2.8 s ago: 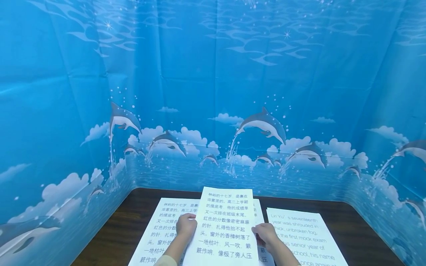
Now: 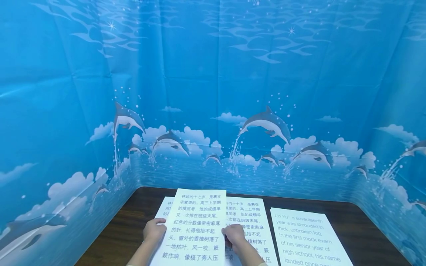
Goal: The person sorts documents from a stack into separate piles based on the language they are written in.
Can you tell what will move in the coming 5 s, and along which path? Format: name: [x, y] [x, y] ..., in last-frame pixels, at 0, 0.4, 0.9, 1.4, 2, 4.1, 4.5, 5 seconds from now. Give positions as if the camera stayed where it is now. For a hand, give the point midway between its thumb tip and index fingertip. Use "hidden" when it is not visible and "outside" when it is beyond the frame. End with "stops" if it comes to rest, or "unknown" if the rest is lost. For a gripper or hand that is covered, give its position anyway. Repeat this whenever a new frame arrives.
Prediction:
white sheet with Chinese text: [196, 231] [192, 231] [189, 232] [184, 232] [180, 232] stops
left hand: [159, 226] [156, 228] [151, 230] [146, 229] [143, 230] stops
right hand: [218, 232] [216, 234] [213, 235] [208, 235] [204, 238] [200, 239] [200, 238] [201, 236]

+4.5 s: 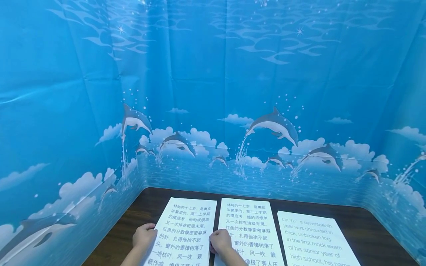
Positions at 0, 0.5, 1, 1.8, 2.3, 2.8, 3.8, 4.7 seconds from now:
left hand: [149, 229] [148, 228] [147, 228] [149, 226] [153, 224] [155, 223] [166, 220] [182, 218]
right hand: [205, 240] [207, 238] [208, 237] [211, 234] [215, 231] [220, 229] [233, 225] [244, 225]

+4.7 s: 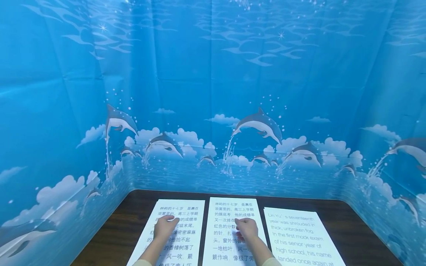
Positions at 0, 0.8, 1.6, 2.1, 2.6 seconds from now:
left hand: [170, 219] [178, 218] [188, 218] [194, 219] [198, 222]
right hand: [232, 223] [242, 223] unknown

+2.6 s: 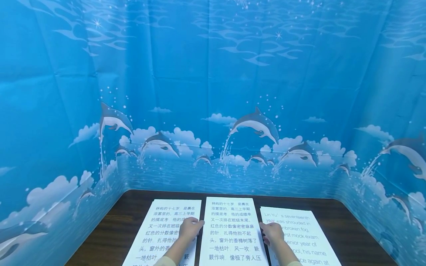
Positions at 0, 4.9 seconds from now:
white sheet with Chinese text: [232, 230] [208, 229]
left hand: [195, 222] [171, 230]
right hand: [259, 227] [231, 227]

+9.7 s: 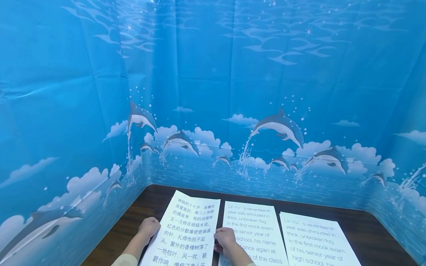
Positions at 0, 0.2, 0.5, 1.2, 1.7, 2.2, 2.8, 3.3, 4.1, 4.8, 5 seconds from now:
right hand: [210, 236] [209, 236] [209, 233] [209, 228] [214, 226] [218, 224] [228, 222] [237, 221] [253, 219] [266, 222] [271, 223]

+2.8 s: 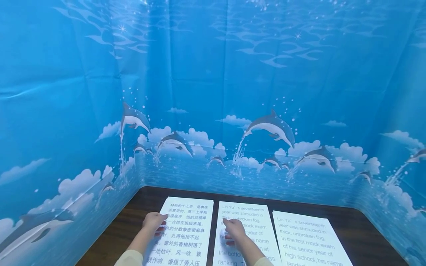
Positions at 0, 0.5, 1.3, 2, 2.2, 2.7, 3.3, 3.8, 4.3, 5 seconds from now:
left hand: [160, 218] [170, 217] [185, 216] [194, 219] [197, 220] [204, 221] [205, 222] [209, 221] [207, 223] [211, 229]
right hand: [222, 222] [231, 220] [246, 218] [259, 220] [264, 222] [273, 224] [276, 228] [276, 229] [276, 228] [270, 236]

